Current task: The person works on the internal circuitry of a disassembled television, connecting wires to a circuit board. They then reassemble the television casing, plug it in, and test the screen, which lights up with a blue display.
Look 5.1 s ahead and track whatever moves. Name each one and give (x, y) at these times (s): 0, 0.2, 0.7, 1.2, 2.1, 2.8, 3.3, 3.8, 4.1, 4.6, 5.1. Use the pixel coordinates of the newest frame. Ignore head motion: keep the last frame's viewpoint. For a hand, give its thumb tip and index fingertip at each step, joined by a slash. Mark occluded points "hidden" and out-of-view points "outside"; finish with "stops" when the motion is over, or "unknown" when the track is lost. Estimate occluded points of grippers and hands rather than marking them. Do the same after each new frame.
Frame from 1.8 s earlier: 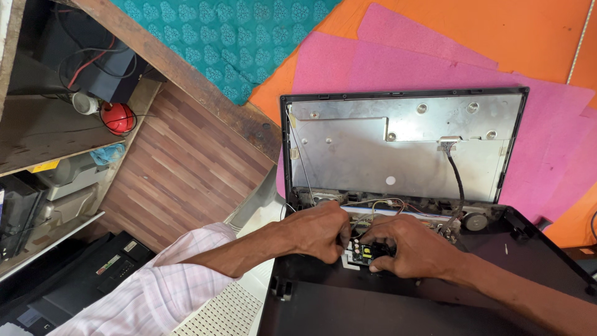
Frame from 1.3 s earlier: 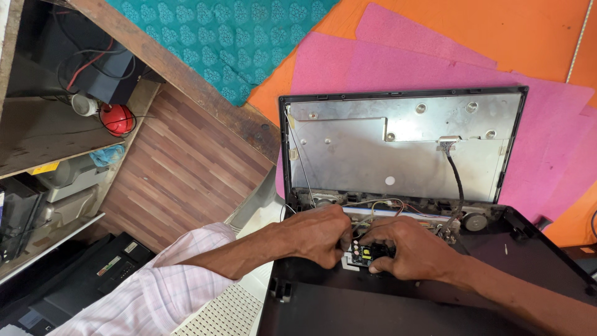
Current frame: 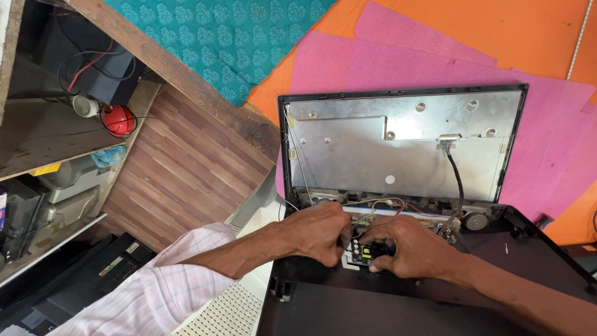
left hand: (330, 248)/(338, 247) (331, 247)/(339, 246) (332, 249)/(340, 248) (331, 247)/(339, 247) (332, 250)/(339, 252) (330, 255)/(323, 252) (330, 256)/(324, 252) (331, 253)/(326, 250) (332, 255)/(325, 252) (334, 255)/(329, 251) (330, 253)/(330, 253)

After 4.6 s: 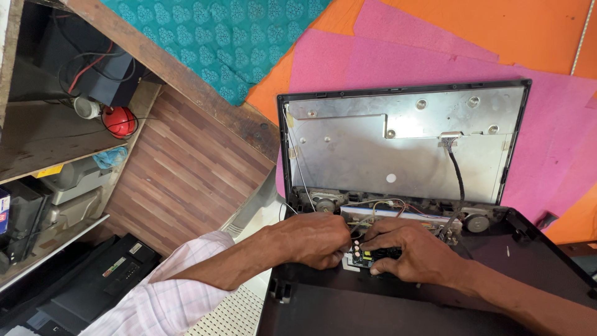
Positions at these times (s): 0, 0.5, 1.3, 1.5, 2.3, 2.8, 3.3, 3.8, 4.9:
small black circuit board: (372, 255) (373, 255) (372, 255) (372, 255) (378, 267) (371, 264) (369, 256) (365, 262) (380, 242)
thin wires with white connector: (308, 189) (309, 189) (304, 188) (305, 186) (311, 223) (306, 221) (318, 228) (318, 229) (314, 226)
left hand: (334, 257)/(329, 253) (330, 255)/(330, 254) (330, 251)/(329, 250) (330, 244)/(339, 242) (305, 236)/(308, 201) (296, 241)/(313, 213) (298, 244)/(319, 222) (301, 246)/(320, 217) (297, 245)/(318, 213)
right hand: (374, 276)/(359, 246) (374, 278)/(358, 248) (375, 277)/(358, 248) (375, 277)/(359, 246) (395, 289)/(384, 250) (387, 283)/(380, 250) (388, 271)/(375, 237) (387, 280)/(367, 238) (384, 262)/(395, 232)

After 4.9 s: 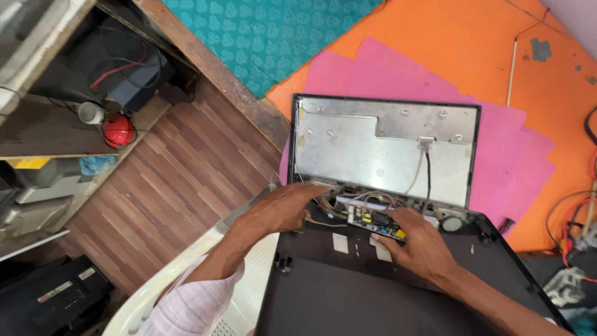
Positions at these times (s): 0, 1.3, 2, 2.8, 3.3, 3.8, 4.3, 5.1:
small black circuit board: (377, 223) (386, 212) (387, 210) (389, 209) (392, 211) stops
thin wires with white connector: (322, 202) (321, 196) (323, 194) (316, 163) (315, 162) (317, 160) (320, 160) (325, 161)
left hand: (305, 217)/(326, 189) (312, 203)/(316, 201) (319, 208)/(322, 201) (354, 201)/(355, 196) (354, 206)/(358, 199) (356, 207)/(360, 199) (352, 207)/(360, 201) (352, 204)/(356, 205)
right hand: (381, 239)/(390, 216) (385, 229)/(396, 197) (383, 226)/(397, 194) (385, 225)/(398, 197) stops

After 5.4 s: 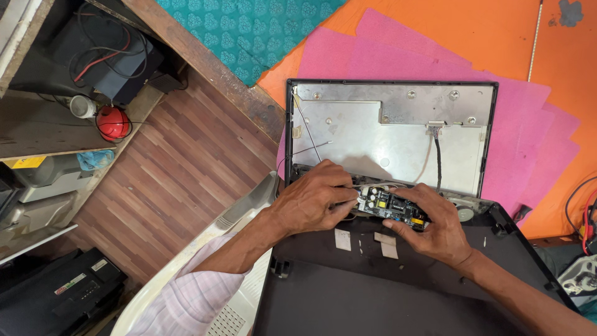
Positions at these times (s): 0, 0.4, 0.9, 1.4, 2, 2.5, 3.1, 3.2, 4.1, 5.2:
thin wires with white connector: (318, 155) (317, 158) (318, 158) (318, 159) (320, 160) (321, 163) (319, 162) (318, 161) (328, 161) (328, 163)

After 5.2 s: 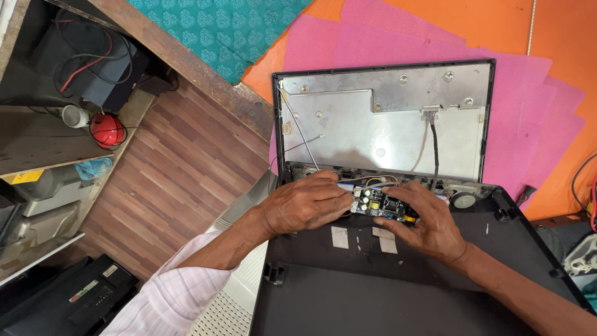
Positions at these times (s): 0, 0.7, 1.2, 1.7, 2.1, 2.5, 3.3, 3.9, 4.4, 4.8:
left hand: (346, 213)/(350, 199) (334, 204)/(348, 197) (344, 210)/(349, 198) (347, 209)/(351, 198) (346, 210)/(350, 200) (334, 203)/(348, 197) (348, 209)/(352, 197) stops

